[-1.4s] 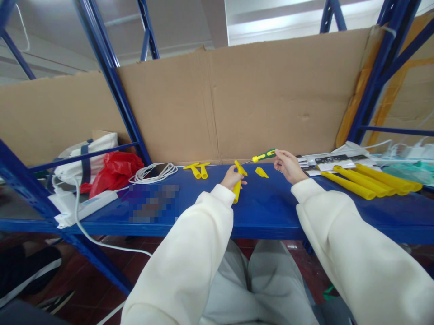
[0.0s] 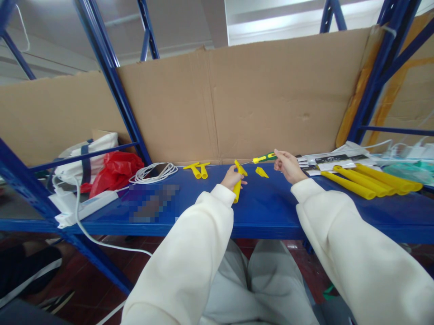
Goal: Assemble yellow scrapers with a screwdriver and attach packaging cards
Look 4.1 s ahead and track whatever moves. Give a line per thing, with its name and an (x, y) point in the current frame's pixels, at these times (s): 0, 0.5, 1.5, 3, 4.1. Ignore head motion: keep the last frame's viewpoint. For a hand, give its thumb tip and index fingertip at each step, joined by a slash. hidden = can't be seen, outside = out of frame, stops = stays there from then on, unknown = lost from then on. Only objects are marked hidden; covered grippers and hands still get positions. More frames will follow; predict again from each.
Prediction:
green and yellow screwdriver: (263, 158) (263, 159) (262, 156) (264, 164) (265, 173)
right hand: (271, 147)/(276, 154) (271, 146)/(276, 155) (271, 148)/(273, 154) (267, 151)/(273, 156) (272, 165)/(275, 168)

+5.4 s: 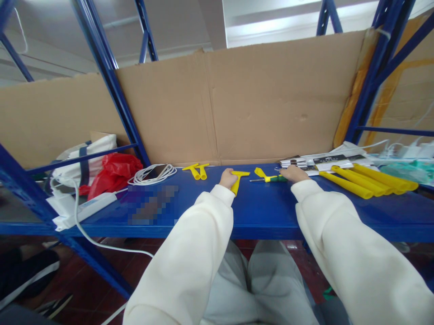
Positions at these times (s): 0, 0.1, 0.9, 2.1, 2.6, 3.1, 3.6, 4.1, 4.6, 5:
black and white packaging card: hidden hidden hidden hidden (288, 164) (286, 155) (241, 161) stops
left hand: (237, 179)/(234, 169) (237, 179)/(234, 169) (237, 178)/(236, 172) (238, 176)/(242, 174) (239, 176)/(243, 174) (238, 175)/(242, 172) (242, 161)/(245, 164) (234, 162)/(232, 157) (236, 163)/(236, 160) (235, 166)/(237, 163)
right hand: (280, 171)/(283, 172) (280, 172)/(285, 172) (275, 173)/(273, 175) (283, 164)/(282, 159) (283, 164)/(285, 164) (285, 152)/(287, 153) (243, 166)/(240, 166) (257, 161)/(254, 159) (254, 163)/(252, 162) (249, 166)/(252, 167)

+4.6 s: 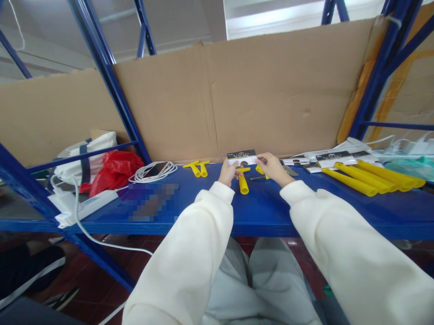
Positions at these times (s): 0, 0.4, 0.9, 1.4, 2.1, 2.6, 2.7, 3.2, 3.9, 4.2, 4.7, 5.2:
yellow T-shaped scraper: (243, 181) (243, 181) (243, 181) (243, 181) (243, 181) (240, 181) (239, 181) (219, 165) (214, 166) (222, 164) (245, 176) (246, 179)
black and white packaging card: (242, 157) (241, 159) (245, 157) (244, 156) (248, 156) (251, 151) (252, 151) (250, 152) (246, 159) (238, 164) stops
left hand: (237, 161)/(237, 157) (236, 163)/(237, 161) (240, 161)/(242, 163) (241, 163)/(241, 164) (231, 165)/(235, 165) (245, 181)/(241, 180) (244, 179)/(243, 180) (220, 159)/(223, 160) (210, 158)/(216, 161) (224, 155)/(227, 157) (241, 159)/(241, 161) (237, 160)/(240, 161)
right hand: (255, 160)/(253, 159) (250, 163)/(253, 164) (251, 160)/(256, 164) (249, 163)/(254, 166) (256, 158)/(258, 162) (259, 154)/(261, 160) (258, 153)/(261, 160) (257, 152)/(261, 160) (255, 154)/(261, 163) (248, 165)/(252, 170) stops

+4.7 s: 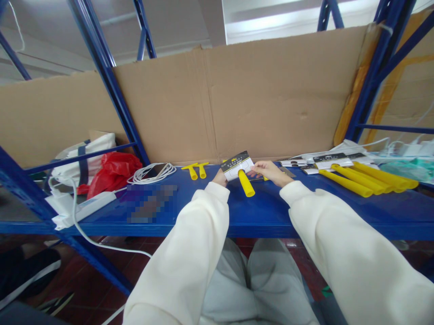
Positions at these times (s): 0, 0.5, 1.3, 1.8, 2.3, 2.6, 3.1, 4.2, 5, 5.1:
yellow T-shaped scraper: (243, 177) (244, 181) (251, 179) (250, 177) (248, 180) (248, 180) (250, 182) (246, 184) (262, 184) (263, 184)
black and white packaging card: (237, 165) (239, 163) (244, 157) (245, 158) (244, 160) (244, 161) (246, 161) (246, 165) (245, 165) (248, 163)
left hand: (239, 161)/(239, 163) (236, 162)/(238, 163) (240, 163)/(238, 166) (237, 167)/(229, 164) (243, 167)/(233, 163) (242, 169)/(235, 161) (241, 169)/(237, 163) (240, 168)/(239, 161) (242, 168)/(237, 160) (240, 167)/(233, 158)
right hand: (246, 167)/(250, 171) (247, 166)/(251, 170) (253, 161)/(257, 164) (250, 167)/(253, 165) (254, 166)/(253, 164) (255, 166)/(255, 163) (255, 163)/(255, 161) (255, 165)/(254, 162) (251, 176)/(244, 175) (253, 174)/(245, 172)

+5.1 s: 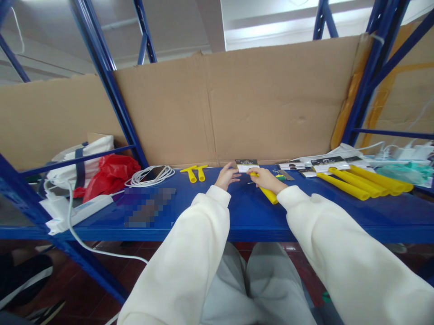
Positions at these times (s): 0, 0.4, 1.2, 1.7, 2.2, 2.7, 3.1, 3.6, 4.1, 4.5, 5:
yellow T-shaped scraper: (262, 187) (303, 170) (334, 179) (343, 177) stops
black and white packaging card: (248, 166) (291, 147) (320, 163) stops
yellow T-shaped scraper: (201, 173) (201, 173) (201, 173) (201, 171) (205, 171) (218, 173) (227, 176) (228, 175) (229, 174) (233, 172) (242, 176)
metal scraper blade: hidden (287, 175) (287, 175) (287, 175) (287, 175) (287, 175) (287, 175) (287, 175) (286, 173) (285, 169) (256, 167)
left hand: (239, 170)/(232, 161) (237, 171)/(235, 164) (238, 172)/(238, 167) (218, 178)/(208, 170) (215, 180)/(213, 175) (218, 178)/(216, 176) (221, 172)/(220, 174) (228, 181)/(228, 172) (224, 182)/(225, 173) (232, 177)/(229, 176) (239, 182)/(239, 178)
right hand: (252, 177)/(244, 175) (292, 159)/(286, 156) (328, 166)/(322, 168) (298, 157)/(295, 158) (280, 166)/(274, 165) (284, 168)/(279, 167) (289, 167)/(287, 168) (280, 170)/(290, 172) (280, 170)/(289, 171) (279, 171)/(287, 173) (262, 170)/(262, 172)

